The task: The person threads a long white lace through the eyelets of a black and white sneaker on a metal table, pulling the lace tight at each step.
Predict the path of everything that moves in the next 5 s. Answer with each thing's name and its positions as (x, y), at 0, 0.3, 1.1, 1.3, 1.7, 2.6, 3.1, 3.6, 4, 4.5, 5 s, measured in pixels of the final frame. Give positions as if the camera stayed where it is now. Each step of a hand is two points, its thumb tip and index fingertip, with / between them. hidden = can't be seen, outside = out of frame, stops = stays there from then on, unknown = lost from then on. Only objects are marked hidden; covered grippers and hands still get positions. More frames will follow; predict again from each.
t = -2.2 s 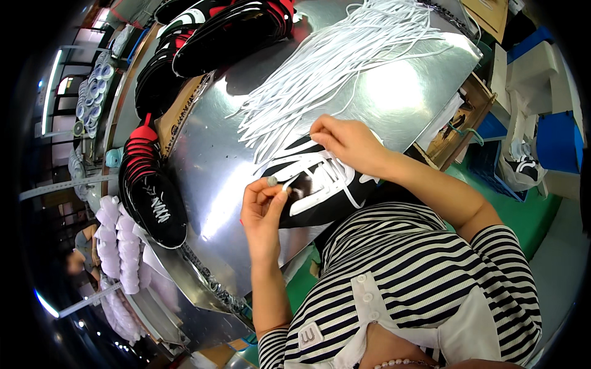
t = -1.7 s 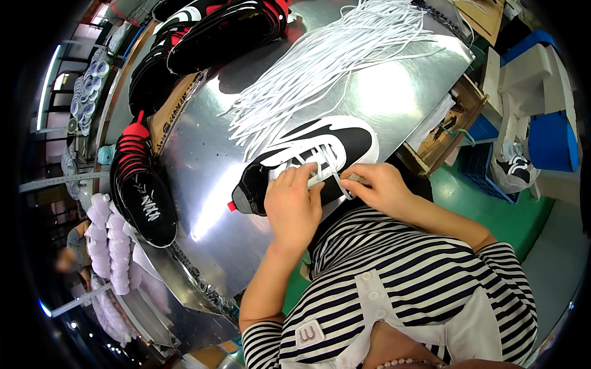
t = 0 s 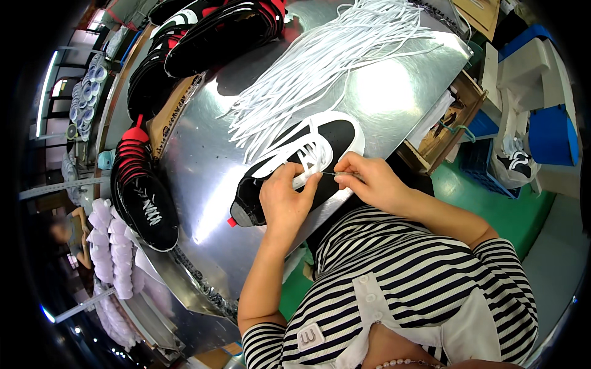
black and white sneaker upper: (300, 168) (298, 174) (290, 175) (293, 179) (297, 182) (296, 186) (298, 188) (302, 186) (301, 180) (293, 181) (288, 184)
long white shoelace: (316, 160) (323, 158) (307, 183) (314, 172) (315, 179) (316, 181) (316, 182) (312, 177) (305, 183) (299, 180) (294, 180)
left hand: (317, 175)/(301, 175) (322, 185)/(311, 184) (311, 196)/(306, 194) (315, 197)/(310, 194) (304, 194)/(283, 175) (302, 181)/(278, 169) (294, 188)/(276, 169) (301, 191)/(284, 167) (281, 174)/(280, 161) (292, 207)/(272, 193) (298, 205)/(286, 198)
right hand: (338, 179)/(341, 171) (325, 176)/(330, 171) (317, 185)/(308, 174) (296, 134)/(287, 127) (326, 166)/(315, 155) (316, 175)/(318, 165) (315, 166)/(314, 154) (322, 170)/(310, 160) (310, 217)/(307, 216) (335, 198)/(332, 191) (298, 186)/(301, 185)

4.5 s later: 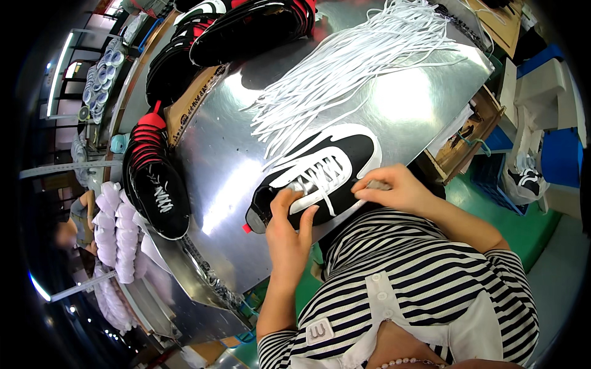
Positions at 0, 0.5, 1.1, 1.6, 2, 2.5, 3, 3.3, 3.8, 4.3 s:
black and white sneaker upper: (316, 178) (304, 190) (308, 185) (310, 192) (307, 194) (299, 212) (296, 227) (274, 233) (238, 265) (152, 202)
long white shoelace: (322, 178) (318, 178) (324, 174) (334, 179) (323, 184) (316, 184) (316, 184) (305, 168) (201, 193) (160, 205)
left hand: (313, 205)/(293, 189) (319, 203)/(307, 194) (322, 202)/(311, 194) (332, 208)/(326, 195) (331, 216)/(314, 218) (329, 207)/(317, 189) (322, 200)/(309, 181) (306, 203)/(269, 202) (268, 215)/(265, 193) (181, 184)/(167, 174)
right hand: (356, 199)/(352, 191) (321, 184)/(323, 183) (337, 200)/(343, 196) (338, 167)/(336, 159) (326, 170)/(325, 159) (343, 156)/(348, 152) (346, 173)/(347, 166) (336, 158)/(339, 154) (310, 205)/(315, 203) (328, 149)/(329, 152)

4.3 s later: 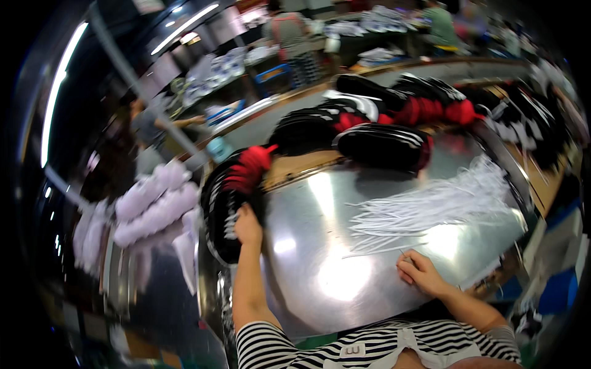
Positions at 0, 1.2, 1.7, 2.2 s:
black and white sneaker upper: (229, 217) (246, 226) stops
long white shoelace: (231, 224) (246, 225) stops
stack of black uppers with red tabs: (383, 148) (338, 185) (350, 183) (350, 183)
black and white sneaker upper: hidden hidden (296, 266) (340, 272)
left hand: (253, 221)/(247, 205) (301, 207)/(289, 197) (289, 300)/(290, 291) (387, 312)/(392, 302)
right hand: (403, 263)/(401, 266) (402, 192)/(400, 187) (375, 248)/(376, 241) (369, 254)/(368, 250)

